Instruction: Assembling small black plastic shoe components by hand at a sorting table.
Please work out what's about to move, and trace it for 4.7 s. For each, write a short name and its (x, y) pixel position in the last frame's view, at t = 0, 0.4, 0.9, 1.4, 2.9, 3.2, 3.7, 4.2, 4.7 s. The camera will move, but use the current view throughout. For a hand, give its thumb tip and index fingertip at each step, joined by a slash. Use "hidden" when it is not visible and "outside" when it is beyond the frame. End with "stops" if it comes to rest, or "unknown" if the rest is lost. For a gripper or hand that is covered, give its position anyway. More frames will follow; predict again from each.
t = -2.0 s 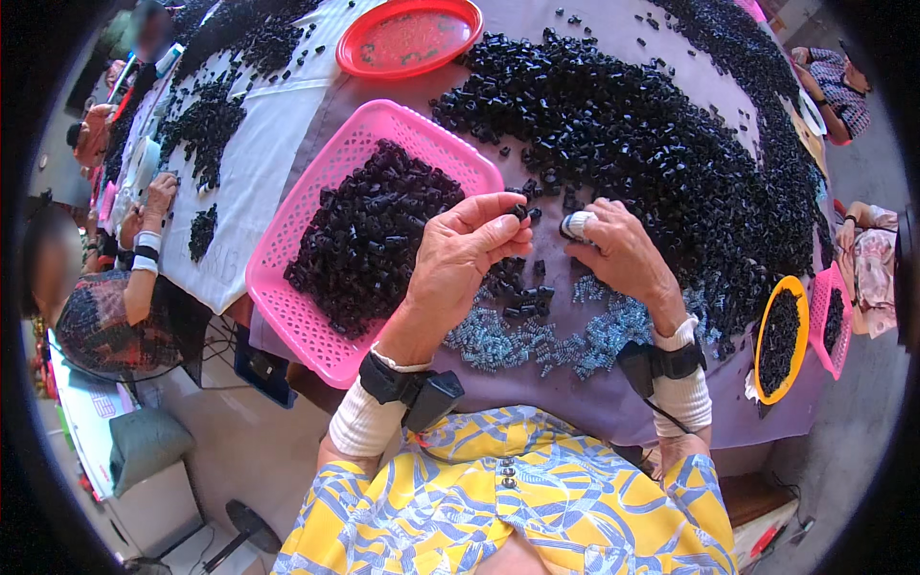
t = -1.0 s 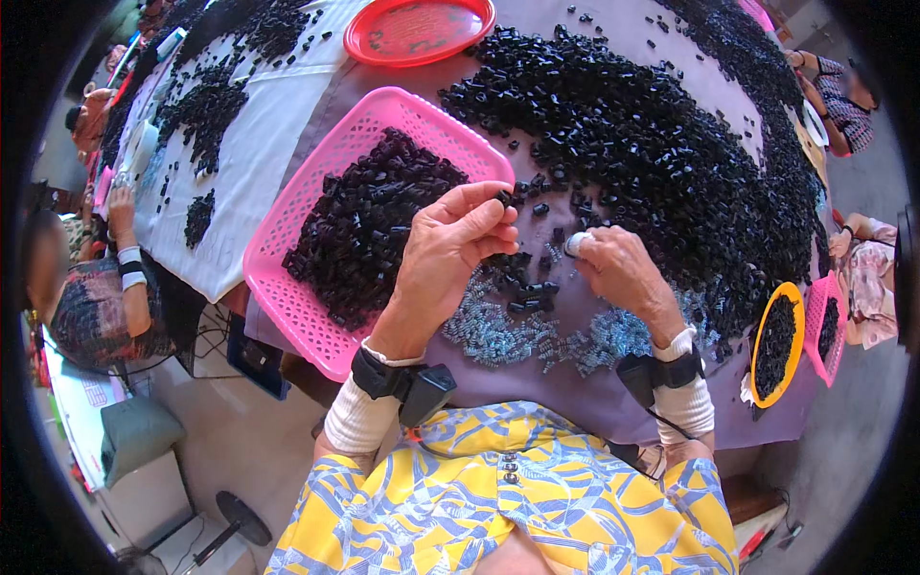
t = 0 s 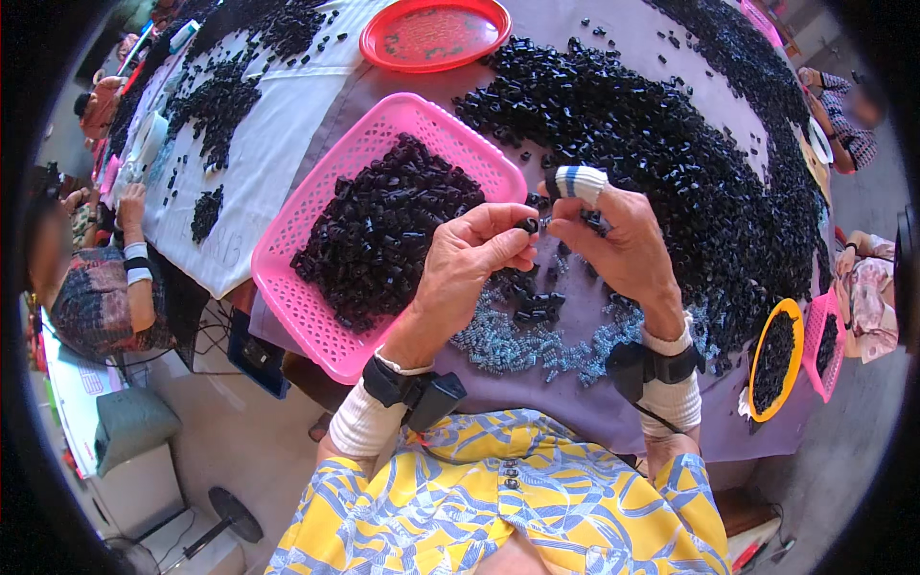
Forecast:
small black plastic housing: (528, 226) (531, 231) (536, 238) (532, 233) (534, 223) (525, 219) (511, 214) (496, 209) (496, 210)
left hand: (521, 233)/(528, 213) (529, 242)/(537, 220) (535, 250)/(541, 227) (530, 244)/(537, 218) (525, 231)/(531, 211) unknown
right hand: (559, 227)/(558, 191) (553, 233)/(552, 203) (552, 236)/(553, 209) (545, 231)/(534, 197) (549, 211)/(544, 190) (562, 215)/(564, 209) (575, 239)/(570, 235) (546, 221)/(535, 210) (574, 233)/(565, 221)

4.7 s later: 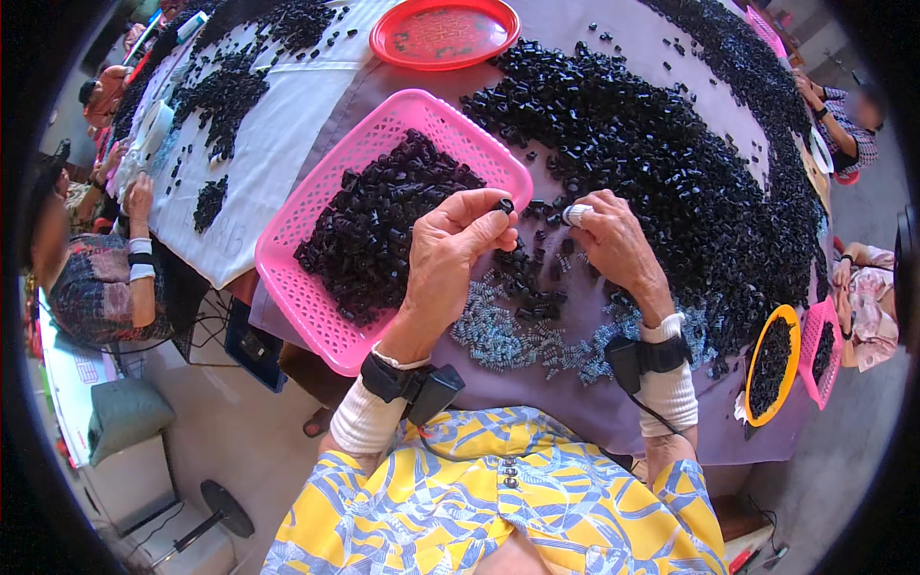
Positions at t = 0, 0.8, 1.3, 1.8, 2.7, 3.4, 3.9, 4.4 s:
small black plastic housing: (505, 206) (509, 209) (548, 214) (550, 216) (553, 221) (554, 226) (555, 229) (554, 235)
small black plastic plunger: hidden hidden (566, 210) (566, 215) (568, 218) (566, 222) (565, 225) (564, 233)
left hand: (497, 214)/(502, 195) (503, 218)/(510, 200) (543, 224)/(547, 207) unknown
right hand: (579, 233)/(570, 221) (550, 234)/(545, 226) (572, 232)/(572, 220) (573, 236)/(576, 225) (574, 227)/(580, 218) (572, 234)/(580, 227) (576, 240)/(580, 229) (582, 252)/(584, 243)

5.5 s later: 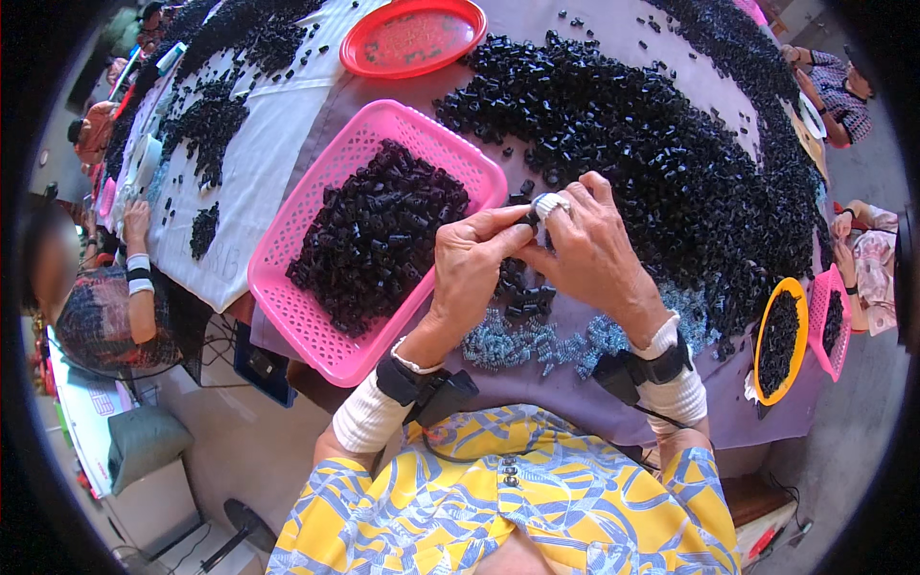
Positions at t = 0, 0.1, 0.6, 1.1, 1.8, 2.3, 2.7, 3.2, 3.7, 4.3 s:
small black plastic housing: (528, 221) (533, 221) (536, 233) (536, 232) (538, 236) (537, 235) (540, 236) hidden hidden hidden
left hand: (521, 228)/(528, 206) (522, 222)/(528, 204) (518, 221)/(534, 230) (518, 215)/(543, 235) (520, 216)/(544, 237) (517, 227)/(536, 239) (521, 223)/(542, 238) (343, 214)/(386, 212) (477, 217)/(503, 223) (526, 231)/(542, 230)
right hand: (525, 242)/(542, 227) (525, 234)/(544, 220) (529, 243)/(551, 228) (528, 240)/(549, 224) (528, 241)/(544, 230) (521, 242)/(546, 228) (517, 247)/(543, 227) (567, 219)/(572, 216) (564, 222)/(561, 215) (566, 237)/(572, 219)

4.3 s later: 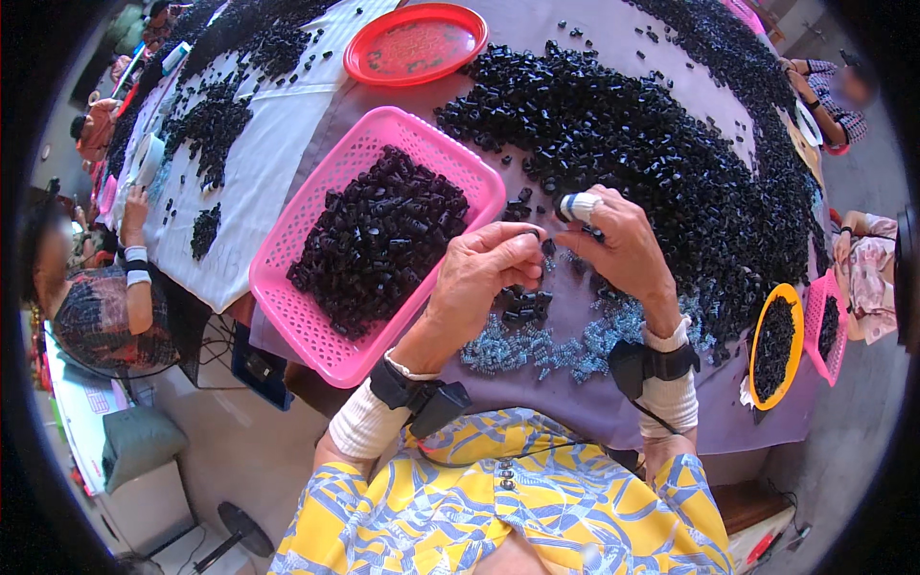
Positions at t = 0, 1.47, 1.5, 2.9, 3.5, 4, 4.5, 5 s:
small black plastic housing: (536, 234) (527, 237) (527, 237) (541, 236) (536, 236) (518, 215) (477, 203) (480, 202)
left hand: (525, 236)/(540, 235) (517, 242)/(528, 228) (520, 243)/(529, 228) (526, 242)/(534, 230) (518, 238)/(533, 230) (507, 221)/(522, 206) (463, 210)/(477, 194) (466, 209)/(480, 193)
right hand: (563, 243)/(570, 225) (554, 253)/(560, 240) (554, 253)/(559, 240) (553, 237)/(551, 226) (552, 250)/(567, 230) (568, 228)/(572, 214) (550, 215)/(548, 212) (548, 210)/(549, 203)

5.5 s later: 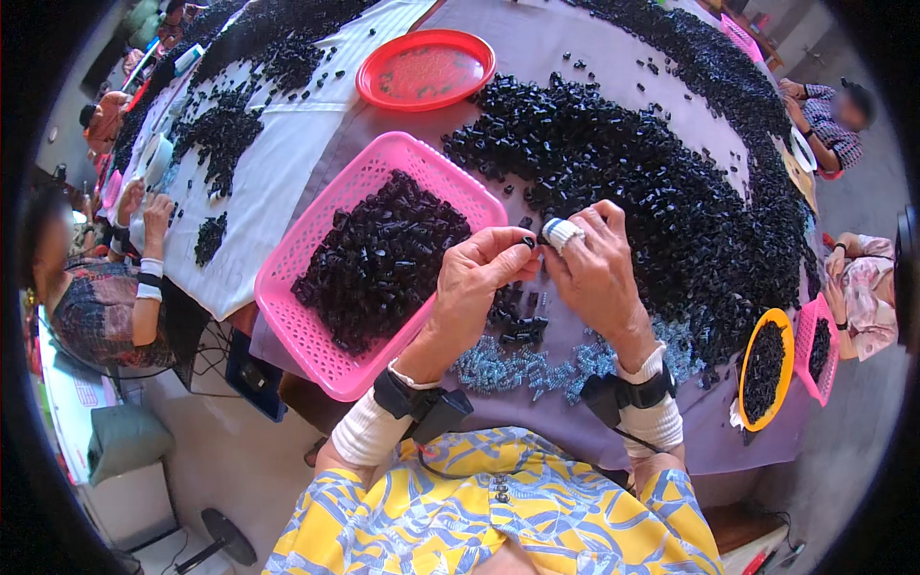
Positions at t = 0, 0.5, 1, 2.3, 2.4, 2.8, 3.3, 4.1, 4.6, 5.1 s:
small black plastic housing: (528, 241) (534, 250) (531, 253) (531, 253) (533, 254) (534, 255) (533, 259) (533, 262) stops
small black plastic plunger: (543, 237) (553, 241) (549, 245) (555, 247) (550, 248) (545, 251) (542, 253) (543, 259) stops
left hand: (521, 247)/(530, 237) (527, 257)/(536, 247) (523, 260)/(535, 249) (522, 260)/(534, 245) (524, 259)/(536, 246) (529, 262)/(539, 246) (527, 266)/(536, 249) stops
right hand: (552, 248)/(556, 242) (555, 258)/(559, 245) (545, 265)/(547, 246) (559, 265)/(566, 243) (555, 264)/(563, 243) (548, 263)/(557, 252) (551, 260)/(560, 247) (556, 274)/(556, 264) (544, 278)/(551, 275) (548, 277)/(556, 276)

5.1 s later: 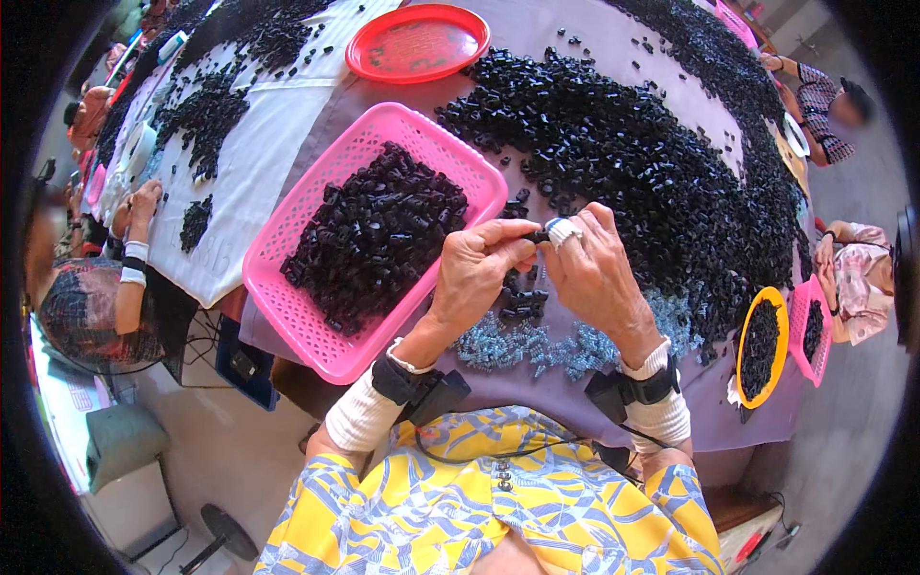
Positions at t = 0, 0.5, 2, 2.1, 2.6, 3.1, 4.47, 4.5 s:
left hand: (526, 244)/(535, 227) (522, 246)/(533, 233) (513, 225)/(525, 221) (505, 221)/(522, 223) (526, 233)/(538, 242) (504, 218)/(532, 236) (496, 237)/(510, 237) (507, 242)/(518, 241)
right hand: (550, 248)/(559, 247) (546, 248)/(553, 247) (523, 244)/(543, 227) (522, 247)/(542, 231) (527, 252)/(544, 232) (531, 247)/(553, 239) (541, 270)/(547, 256) (545, 269)/(554, 253)

